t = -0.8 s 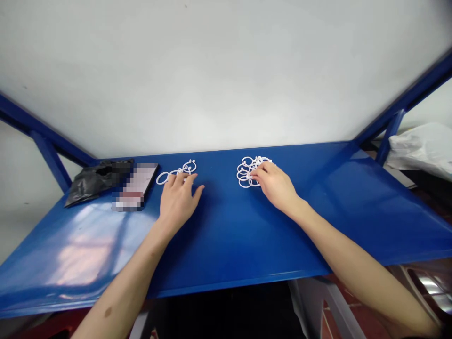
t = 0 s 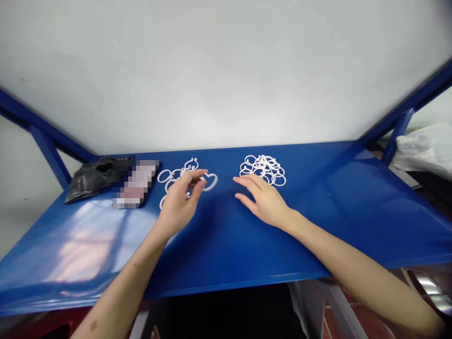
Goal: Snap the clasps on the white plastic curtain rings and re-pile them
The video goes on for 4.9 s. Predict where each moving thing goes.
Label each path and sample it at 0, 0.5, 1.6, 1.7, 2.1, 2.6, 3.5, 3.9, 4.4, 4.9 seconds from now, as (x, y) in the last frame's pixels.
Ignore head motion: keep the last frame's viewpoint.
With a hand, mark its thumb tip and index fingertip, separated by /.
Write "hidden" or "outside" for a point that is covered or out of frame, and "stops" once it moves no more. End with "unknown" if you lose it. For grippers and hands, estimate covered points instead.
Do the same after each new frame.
white plastic curtain ring: (210, 182) (227, 196) (248, 177) (252, 173) hidden hidden hidden hidden hidden hidden
white plastic curtain ring: hidden hidden hidden hidden (192, 173) (230, 196) (253, 173) (276, 164) (279, 177) (273, 174)
white plastic curtain ring: hidden hidden hidden hidden hidden (189, 174) (189, 174) (191, 173) (193, 172) (198, 179)
left hand: (203, 181)/(207, 172) (223, 192)/(227, 188) (206, 181)/(206, 171) (197, 178)/(193, 169) (194, 178)/(197, 172) (227, 193)/(230, 190) (227, 193)/(226, 185) (190, 171)/(196, 161) (192, 165)/(195, 160) (193, 163)/(196, 159)
right hand: (238, 194)/(233, 180) (234, 199)/(231, 189) (247, 174)/(243, 173) (252, 169)/(249, 166) (252, 172)/(249, 167) (234, 194)/(231, 193) (256, 171)/(247, 165) (275, 160)/(272, 158) (280, 173)/(275, 172) (277, 172)/(269, 169)

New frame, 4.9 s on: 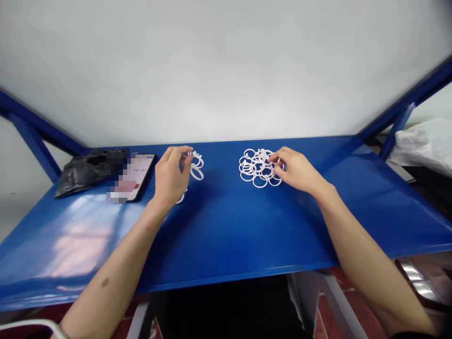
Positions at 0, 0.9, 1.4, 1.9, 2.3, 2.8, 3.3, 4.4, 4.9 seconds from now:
white plastic curtain ring: (273, 168) (235, 192) (236, 189) (232, 193) (232, 187) (281, 166) (280, 170) (280, 170) hidden
white plastic curtain ring: (196, 172) (209, 178) (200, 184) (200, 184) (200, 184) (200, 184) (210, 184) (230, 192) (247, 169)
left hand: (191, 156)/(193, 152) (208, 172)/(207, 170) (231, 184)/(235, 191) (232, 186)/(234, 179) (230, 183)/(232, 167) (200, 179)/(200, 177) (205, 177)/(205, 181) (228, 188)/(232, 192) (220, 180)/(217, 172)
right hand: (277, 166)/(268, 163) (237, 186)/(234, 179) (240, 185)/(237, 181) (238, 192)/(235, 196) (241, 184)/(238, 185) (289, 163)/(290, 165) (282, 153)/(285, 153) (238, 195)/(234, 195) (248, 165)/(245, 164)

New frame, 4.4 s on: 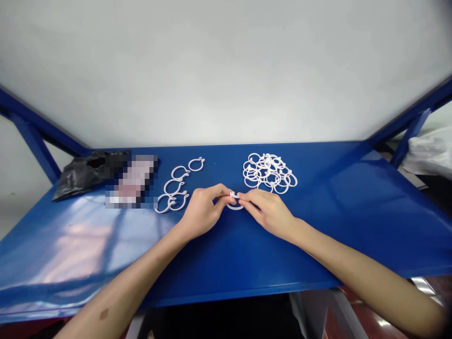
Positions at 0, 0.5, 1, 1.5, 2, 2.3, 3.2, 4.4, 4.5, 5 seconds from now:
white plastic curtain ring: (235, 202) (253, 176) (266, 156) hidden hidden hidden hidden hidden hidden hidden
white plastic curtain ring: (196, 165) (196, 165) (200, 171) (232, 190) (235, 200) (237, 197) (279, 170) hidden hidden hidden
white plastic curtain ring: (179, 173) (179, 173) (179, 173) (179, 173) (179, 173) (179, 173) (186, 170) (246, 190) (263, 176) (278, 165)
left hand: (232, 195)/(236, 199) (223, 186)/(221, 177) (203, 178)/(202, 175) (231, 193)/(235, 184) (230, 194)/(236, 197) (233, 194)/(237, 193) (191, 169)/(190, 171) (229, 188)/(234, 179) (207, 175)/(212, 168) (177, 176)/(182, 171)
right hand: (243, 203)/(238, 203) (254, 171)/(251, 170) (264, 150)/(261, 151) (241, 190)/(235, 185) (240, 201)/(237, 203) (241, 198)/(235, 198) (271, 166)/(267, 165) (248, 185)/(242, 183) (260, 172)/(255, 170) (275, 160)/(273, 160)

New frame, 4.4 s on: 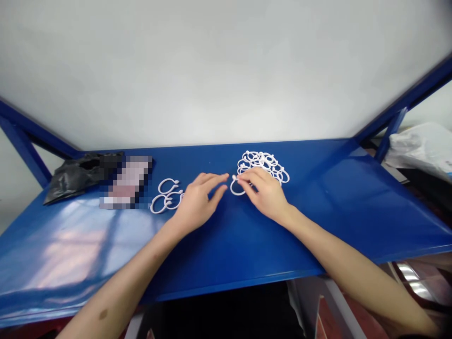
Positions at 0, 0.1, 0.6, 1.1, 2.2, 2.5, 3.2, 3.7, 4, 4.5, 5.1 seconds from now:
white plastic curtain ring: (238, 186) (254, 173) (269, 162) hidden hidden hidden hidden hidden hidden hidden hidden
white plastic curtain ring: (167, 186) (167, 186) (169, 183) (173, 185) (230, 197) (238, 187) (276, 164) hidden hidden hidden hidden
white plastic curtain ring: (173, 201) (173, 201) (173, 201) (173, 201) (173, 201) (173, 201) (178, 191) (205, 187) (228, 195) (229, 201) (269, 160)
white plastic curtain ring: (159, 204) (159, 204) (159, 204) (159, 204) (159, 204) (159, 204) (163, 201) (182, 199) stops
left hand: (223, 185)/(228, 176) (201, 174)/(206, 167) (171, 176)/(177, 172) (172, 176)/(177, 175) (223, 194)/(229, 195) (217, 191)/(222, 182) (183, 185)/(183, 186) (205, 181)/(200, 180) (227, 193)/(225, 188) (224, 199)/(224, 205) (186, 187)/(196, 180)
right hand: (241, 182)/(236, 181) (252, 169)/(248, 167) (266, 157)/(265, 157) (263, 159)/(261, 159) (235, 200)/(227, 199) (240, 183)/(234, 182) (278, 161)/(274, 160) (240, 185)/(236, 180) (233, 196)/(231, 194) (236, 202)/(230, 203) (272, 156)/(265, 153)

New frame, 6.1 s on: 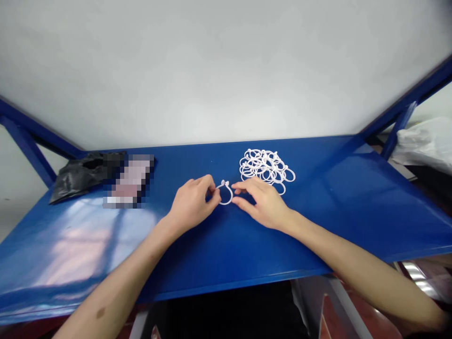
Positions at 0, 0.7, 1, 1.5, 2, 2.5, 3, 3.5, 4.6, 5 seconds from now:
white plastic curtain ring: (224, 194) (230, 201) (232, 204) (242, 182) (276, 161) hidden hidden hidden hidden hidden
pair of white plastic curtain rings: hidden hidden hidden hidden hidden hidden hidden hidden (246, 173) (233, 189)
left hand: (215, 190)/(211, 195) (231, 199)/(223, 209) (231, 199)/(226, 213) (223, 186)/(224, 186) (218, 188)/(213, 175) (218, 190)/(213, 175) (217, 191)/(213, 175) (218, 191)/(213, 175) (219, 188)/(218, 175) (227, 200)/(235, 194)
right hand: (234, 198)/(233, 189) (238, 202)/(226, 197) (237, 204)/(227, 198) (246, 177)/(238, 172) (270, 156)/(270, 148) (230, 211)/(225, 202) (230, 213)/(225, 204) (238, 192)/(234, 185) (245, 179)/(241, 180) (236, 200)/(232, 198)

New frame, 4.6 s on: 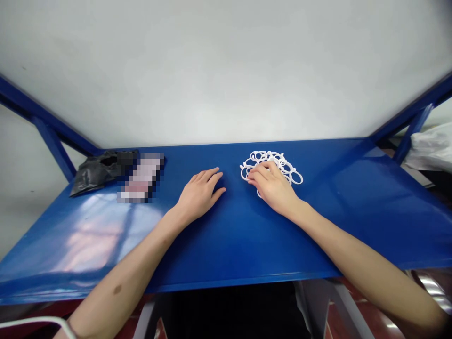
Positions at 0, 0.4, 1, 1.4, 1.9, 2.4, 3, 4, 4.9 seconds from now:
pair of white plastic curtain rings: (251, 173) (239, 187) (235, 190) (237, 192) (229, 181) (195, 170) stops
white plastic curtain ring: hidden hidden hidden hidden hidden hidden (255, 178) (232, 182) (208, 174)
left hand: (225, 188)/(224, 174) (232, 199)/(240, 193) (226, 198)/(234, 204) (235, 202)/(232, 207) (226, 188)/(228, 193) (193, 176)/(197, 174) (227, 192)/(228, 193) (227, 189)/(229, 194) (210, 175)/(208, 172)
right hand: (250, 179)/(246, 180) (241, 199)/(237, 198) (240, 201)/(238, 201) (243, 198)/(242, 203) (241, 192)/(236, 185) (255, 176)/(253, 176) (251, 182)/(254, 184) (241, 193)/(234, 190) (265, 182)/(266, 183)

